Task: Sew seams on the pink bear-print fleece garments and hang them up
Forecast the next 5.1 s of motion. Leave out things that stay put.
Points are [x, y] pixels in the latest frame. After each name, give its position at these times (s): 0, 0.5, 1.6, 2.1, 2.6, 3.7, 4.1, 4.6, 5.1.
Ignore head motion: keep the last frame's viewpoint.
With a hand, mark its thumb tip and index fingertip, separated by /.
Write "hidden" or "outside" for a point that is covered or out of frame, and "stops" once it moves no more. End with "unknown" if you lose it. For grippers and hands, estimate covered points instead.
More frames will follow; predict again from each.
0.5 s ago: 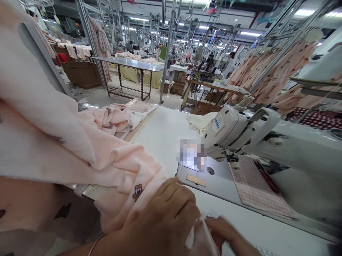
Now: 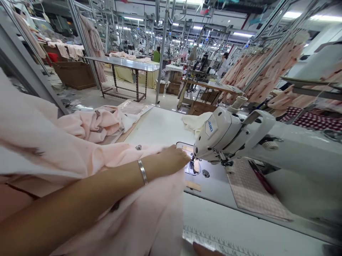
pink bear-print fleece garment: [126, 178] [129, 174] [141, 165] [148, 155] [153, 147] [151, 151] [151, 152] [155, 145] [157, 146]
left hand: [181, 159]/[181, 164] [186, 194]/[187, 187] [192, 182]/[192, 183] [191, 162]/[187, 165] [189, 145]/[191, 141] [184, 187]/[182, 190] [187, 197]/[182, 195] [188, 170]/[189, 167] [189, 171]/[190, 163]

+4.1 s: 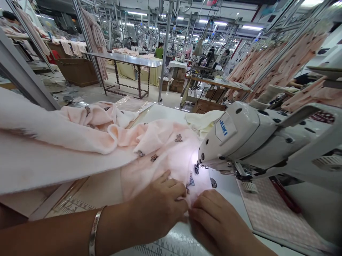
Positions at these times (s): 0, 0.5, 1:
pink bear-print fleece garment: [147, 156] [153, 147] [154, 149]
left hand: [189, 218]/[183, 213] [191, 181]/[192, 175] [192, 181]/[194, 172]
right hand: [194, 216]/[190, 219] [221, 192]/[211, 183] [202, 190]/[197, 191]

